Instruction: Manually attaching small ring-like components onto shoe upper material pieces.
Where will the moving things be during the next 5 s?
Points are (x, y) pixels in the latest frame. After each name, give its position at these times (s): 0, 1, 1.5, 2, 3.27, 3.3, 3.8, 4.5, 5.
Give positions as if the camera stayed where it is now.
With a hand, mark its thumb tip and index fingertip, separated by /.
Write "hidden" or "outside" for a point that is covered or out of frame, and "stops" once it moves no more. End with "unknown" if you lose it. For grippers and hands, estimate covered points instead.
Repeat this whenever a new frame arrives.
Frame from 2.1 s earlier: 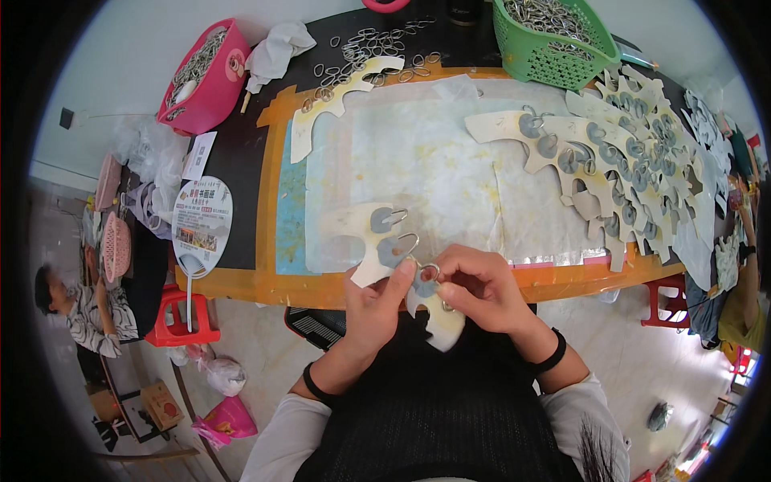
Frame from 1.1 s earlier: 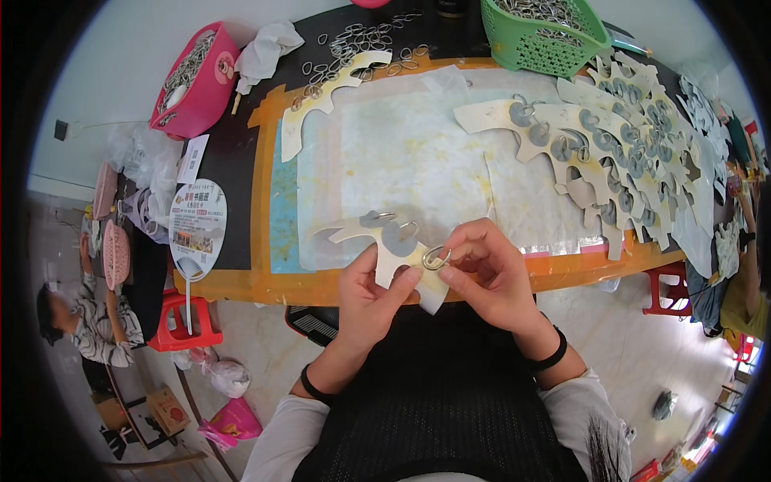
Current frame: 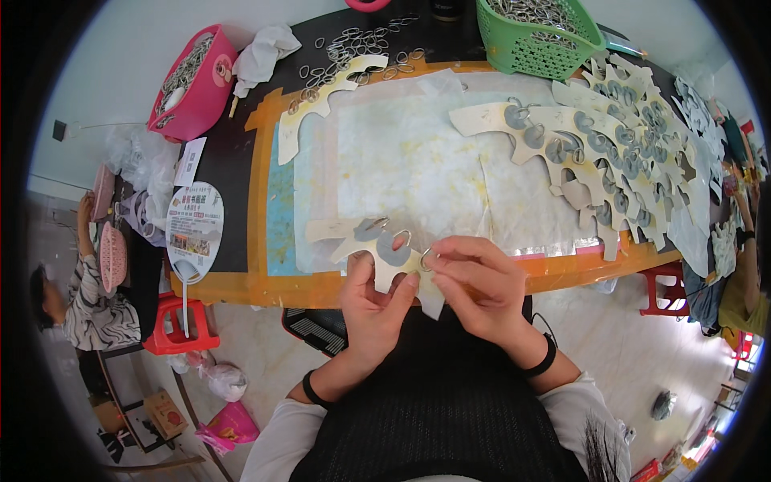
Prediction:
cream shoe upper piece with grey tabs and metal rings: (385, 253) (396, 253) (375, 238) (371, 232) (373, 232) (373, 232) (369, 230) (398, 238) (448, 251)
left hand: (419, 275)/(401, 235) (462, 352)/(466, 334) (454, 264)/(464, 250) (450, 266)/(460, 260) (454, 273)/(469, 259) (457, 273)/(471, 260) (437, 265)/(449, 253) (450, 280)/(450, 275) (448, 256)/(443, 246)
right hand: (446, 271)/(438, 255) (481, 252)/(480, 249) (483, 284)/(472, 263) (496, 274)/(484, 258) (501, 291)/(494, 271) (500, 292)/(493, 270) (494, 279)/(485, 265) (487, 284)/(486, 265) (477, 258)/(478, 245)

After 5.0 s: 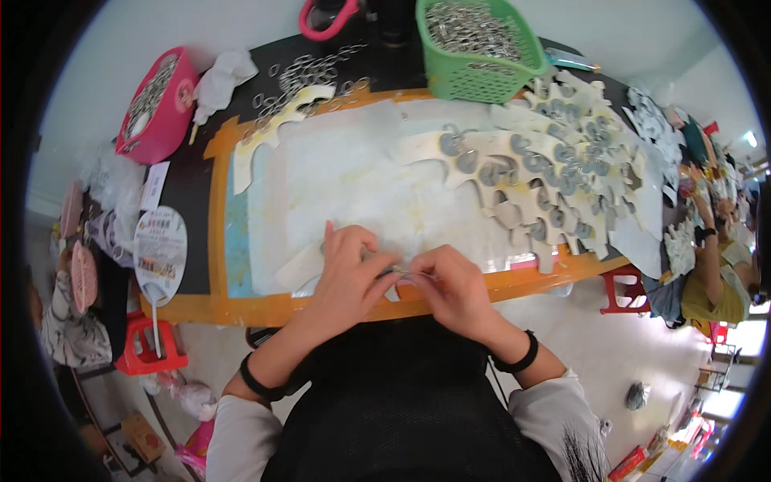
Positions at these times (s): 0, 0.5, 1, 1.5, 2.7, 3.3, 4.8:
cream shoe upper piece with grey tabs and metal rings: (392, 270) (389, 289) (393, 285) (378, 244) (363, 237) (359, 240) (353, 218)
left hand: (393, 275)/(388, 266) (389, 296)/(378, 294) (388, 287)/(379, 287) (335, 258)/(330, 249) (378, 244)/(385, 245) (375, 247)/(383, 234) (365, 238)/(367, 226)
right hand: (419, 276)/(419, 264) (412, 253)/(401, 266) (419, 269)/(397, 281) (421, 222)/(413, 232) (395, 248)/(400, 256) (387, 267)/(402, 271) (395, 253)/(395, 247)

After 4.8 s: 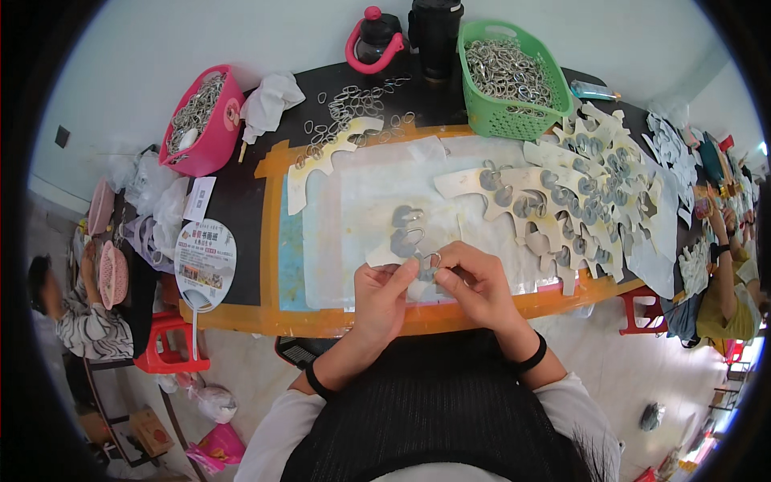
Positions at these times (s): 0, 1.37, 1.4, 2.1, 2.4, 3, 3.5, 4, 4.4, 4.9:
cream shoe upper piece with grey tabs and metal rings: (404, 241) (416, 273) (416, 272) (420, 276) (417, 275) (410, 270) (375, 281) (402, 278) (406, 281) (412, 283)
left hand: (413, 259)/(416, 249) (425, 299)/(431, 283) (425, 299)/(430, 281) (432, 304)/(428, 271) (433, 303)/(426, 269) (433, 296)/(434, 278) (432, 298)/(438, 284) (427, 320)/(434, 297) stops
right hand: (440, 273)/(440, 268) (456, 288)/(455, 271) (458, 289)/(455, 273) (457, 299)/(448, 289) (454, 300)/(450, 289) (455, 288)/(453, 279) (459, 295)/(455, 284) (464, 303)/(457, 285) (452, 320)/(446, 296) (477, 303)/(477, 279)

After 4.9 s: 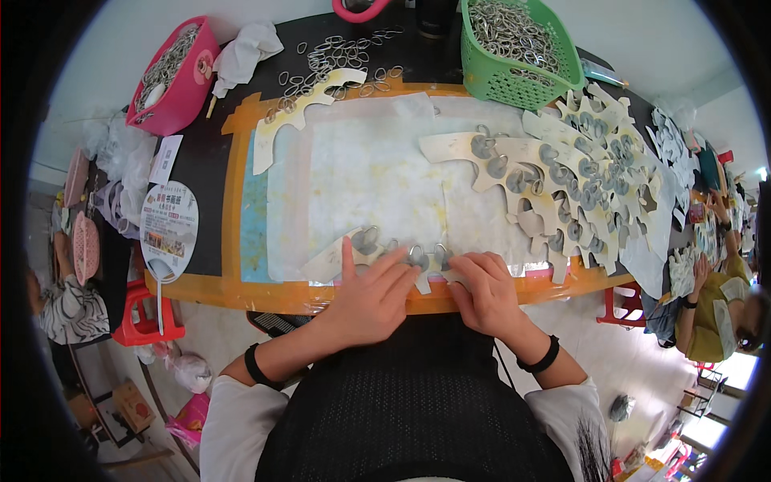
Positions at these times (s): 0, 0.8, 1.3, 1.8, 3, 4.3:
left hand: (402, 295)/(414, 268) (411, 290)/(428, 263) (411, 299)/(424, 264) (413, 294)/(429, 263) (378, 252)/(376, 242) (366, 256)/(357, 228)
right hand: (456, 280)/(458, 255) (450, 281)/(448, 260) (448, 289)/(448, 274) (465, 270)/(465, 245) (416, 279)/(404, 251) (408, 273)/(406, 247)

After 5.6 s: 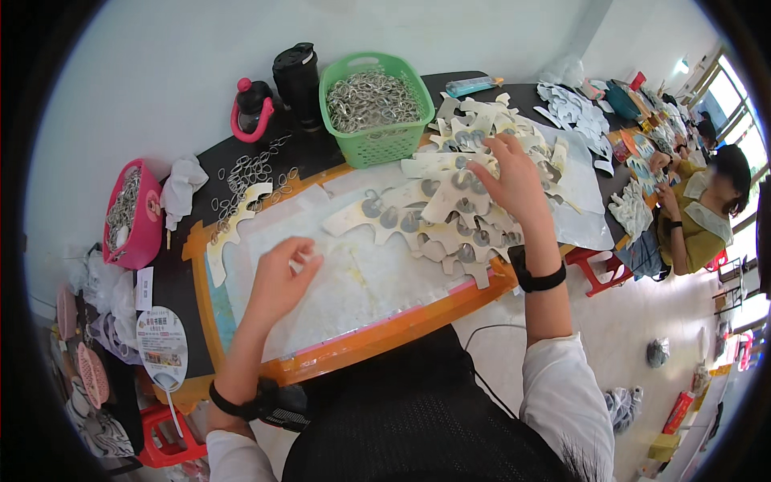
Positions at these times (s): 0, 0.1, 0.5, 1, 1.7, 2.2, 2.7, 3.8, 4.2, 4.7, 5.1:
cream shoe upper piece with grey tabs and metal rings: (383, 213) (383, 213) (378, 216) (323, 317) (313, 301) (310, 304) (324, 321) (295, 324) stops
left hand: (319, 261)/(312, 242) (314, 242)/(304, 221) (336, 223)/(330, 208) (252, 324)/(249, 314) (351, 338)/(354, 335) (346, 340)/(345, 335) (401, 389)/(404, 363) (366, 319)/(355, 292) (370, 318)/(360, 283) (374, 322)/(376, 318) (371, 322)/(374, 319)
right hand: (481, 152)/(491, 142) (477, 158)/(486, 150) (450, 241)/(454, 227) (392, 317)/(382, 313) (377, 335)/(371, 316) (354, 332)/(353, 324) (387, 308)/(384, 304) (383, 314)/(380, 309) (386, 311)/(384, 305) (403, 310)/(390, 295) (412, 312)/(392, 305)

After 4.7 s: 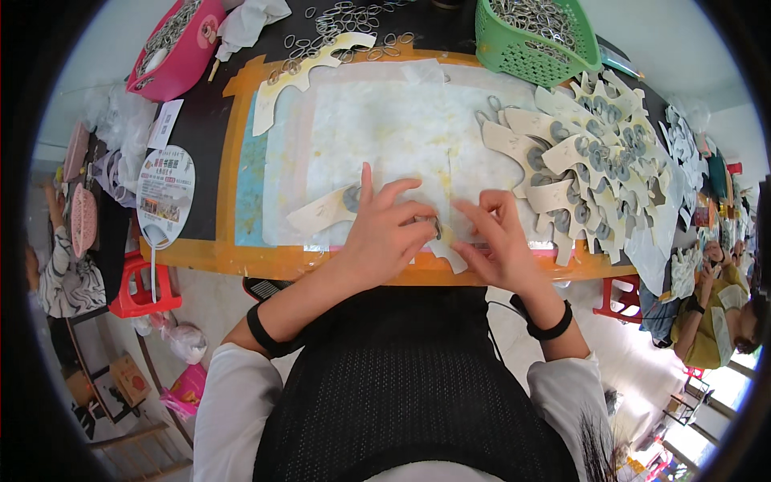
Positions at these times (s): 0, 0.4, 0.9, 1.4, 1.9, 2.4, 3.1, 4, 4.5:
cream shoe upper piece with grey tabs and metal rings: (342, 207) (341, 206) (341, 206) (343, 203) (338, 203) (341, 202) (366, 213) (413, 249) (412, 247)
left hand: (424, 236)/(428, 233) (420, 235)/(425, 234) (423, 240)/(426, 236) (425, 222)/(420, 220) (413, 241)/(422, 229) (412, 234)/(412, 232) (411, 254)/(419, 235) (420, 241)/(413, 239) (414, 241)/(412, 232)
right hand: (463, 240)/(461, 218) (469, 246)/(454, 228) (462, 249)/(450, 228) (457, 246)/(455, 218) (456, 248)/(440, 232) (455, 247)/(442, 231) (436, 255)/(445, 246) (451, 237)/(465, 205) (433, 238)/(423, 235)

